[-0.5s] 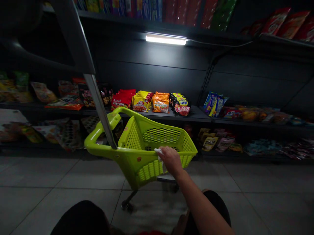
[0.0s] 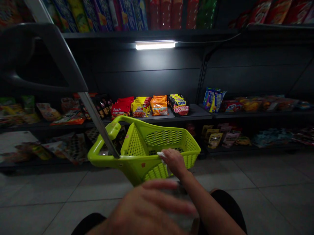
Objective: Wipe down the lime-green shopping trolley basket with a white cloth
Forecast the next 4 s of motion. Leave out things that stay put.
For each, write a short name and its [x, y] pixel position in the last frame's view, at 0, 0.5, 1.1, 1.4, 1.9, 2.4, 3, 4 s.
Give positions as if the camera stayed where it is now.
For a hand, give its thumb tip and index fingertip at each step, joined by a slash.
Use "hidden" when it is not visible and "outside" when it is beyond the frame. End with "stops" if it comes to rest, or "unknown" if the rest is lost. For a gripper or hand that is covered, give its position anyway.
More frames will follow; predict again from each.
lime-green shopping trolley: [150, 150] [147, 151] [152, 148] [147, 151] [148, 151] [152, 149] [161, 145] [159, 146]
white cloth: [161, 155] [159, 161] [130, 170] [157, 165] [188, 159] [192, 161] [196, 154] [160, 172]
left hand: [157, 220]/[169, 220] [139, 155]/[134, 157] unknown
right hand: [162, 155]/[164, 153] [160, 163]/[158, 157] [134, 154]/[132, 146] [161, 163]/[157, 159] [188, 159]/[186, 155] [195, 158]/[200, 155] [193, 153]/[197, 148] [163, 175]/[161, 171]

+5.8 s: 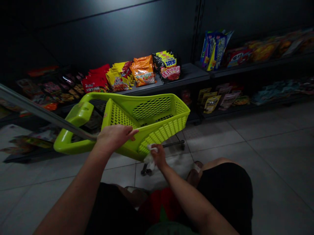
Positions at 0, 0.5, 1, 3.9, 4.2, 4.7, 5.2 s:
lime-green shopping trolley: [135, 124] [132, 125] [132, 124] [129, 126] [129, 125] [127, 124] [111, 135]
white cloth: [151, 157] [159, 148] [166, 139] [163, 147] [158, 145] [147, 139] [129, 130]
left hand: [138, 132]/[129, 137] [136, 131]/[128, 138] [137, 132]/[128, 137] [135, 132]/[126, 137] [135, 132]/[126, 136] [133, 131]/[125, 138] [121, 138]/[120, 141]

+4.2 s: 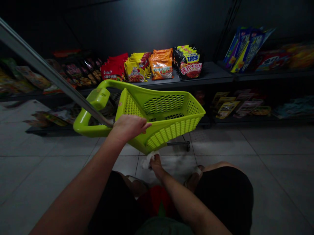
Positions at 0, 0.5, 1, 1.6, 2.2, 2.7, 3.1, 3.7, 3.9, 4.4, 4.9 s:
lime-green shopping trolley: [149, 117] [148, 116] [133, 125] [105, 138] [55, 150] [55, 150] [55, 150] [55, 150] [55, 150] [94, 136] [107, 133]
white cloth: [168, 142] [159, 134] [145, 123] [184, 135] [140, 145] [137, 169] [145, 156] [141, 149] [140, 147] [117, 135] [153, 147]
left hand: [150, 125]/[140, 128] [149, 124]/[139, 129] [137, 129]/[134, 132] [114, 120]/[119, 115] [131, 143]/[138, 141] [116, 134]/[129, 129] [123, 147]/[138, 144] [105, 137]/[111, 132] [124, 147]/[119, 132] [96, 128]/[101, 118] [103, 129]/[106, 125]

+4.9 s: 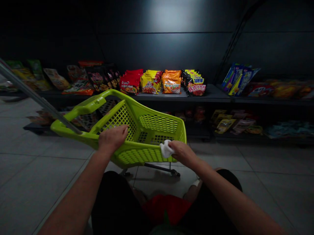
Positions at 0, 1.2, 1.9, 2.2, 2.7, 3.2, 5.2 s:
lime-green shopping trolley: [133, 133] [160, 134] [163, 134] stops
white cloth: [167, 149] [187, 171] [203, 164] [201, 140] [201, 155] [200, 157] [179, 197]
left hand: [126, 129]/[126, 127] [187, 154]/[179, 155] [184, 159]/[175, 160] [181, 176]/[174, 175] [177, 174]/[171, 174] [173, 173]/[169, 172] [167, 175]/[164, 175]
right hand: [172, 152]/[167, 149] [191, 162]/[193, 157] [200, 163]/[202, 157] [201, 141]/[199, 136] [202, 161]/[203, 153] [201, 156]/[199, 153] [182, 182]/[184, 176]

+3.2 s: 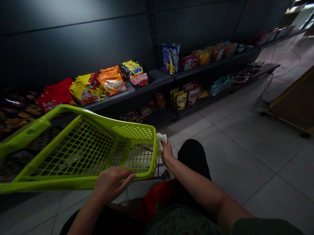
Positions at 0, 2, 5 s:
lime-green shopping trolley: [91, 150] [90, 149] [126, 147]
white cloth: [161, 142] [156, 186] [116, 150]
left hand: [132, 174]/[132, 175] [128, 179]/[128, 180] [94, 136]/[85, 130]
right hand: [160, 140]/[160, 139] [154, 171]/[156, 165] [105, 144]/[108, 142]

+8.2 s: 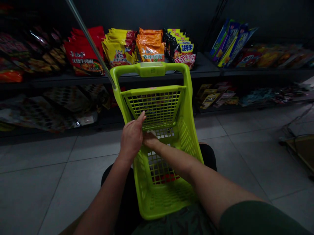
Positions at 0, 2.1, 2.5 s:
white cloth: [151, 134] hidden [155, 176]
left hand: [141, 125]/[145, 112] [138, 130]/[144, 119] [138, 131]/[145, 121]

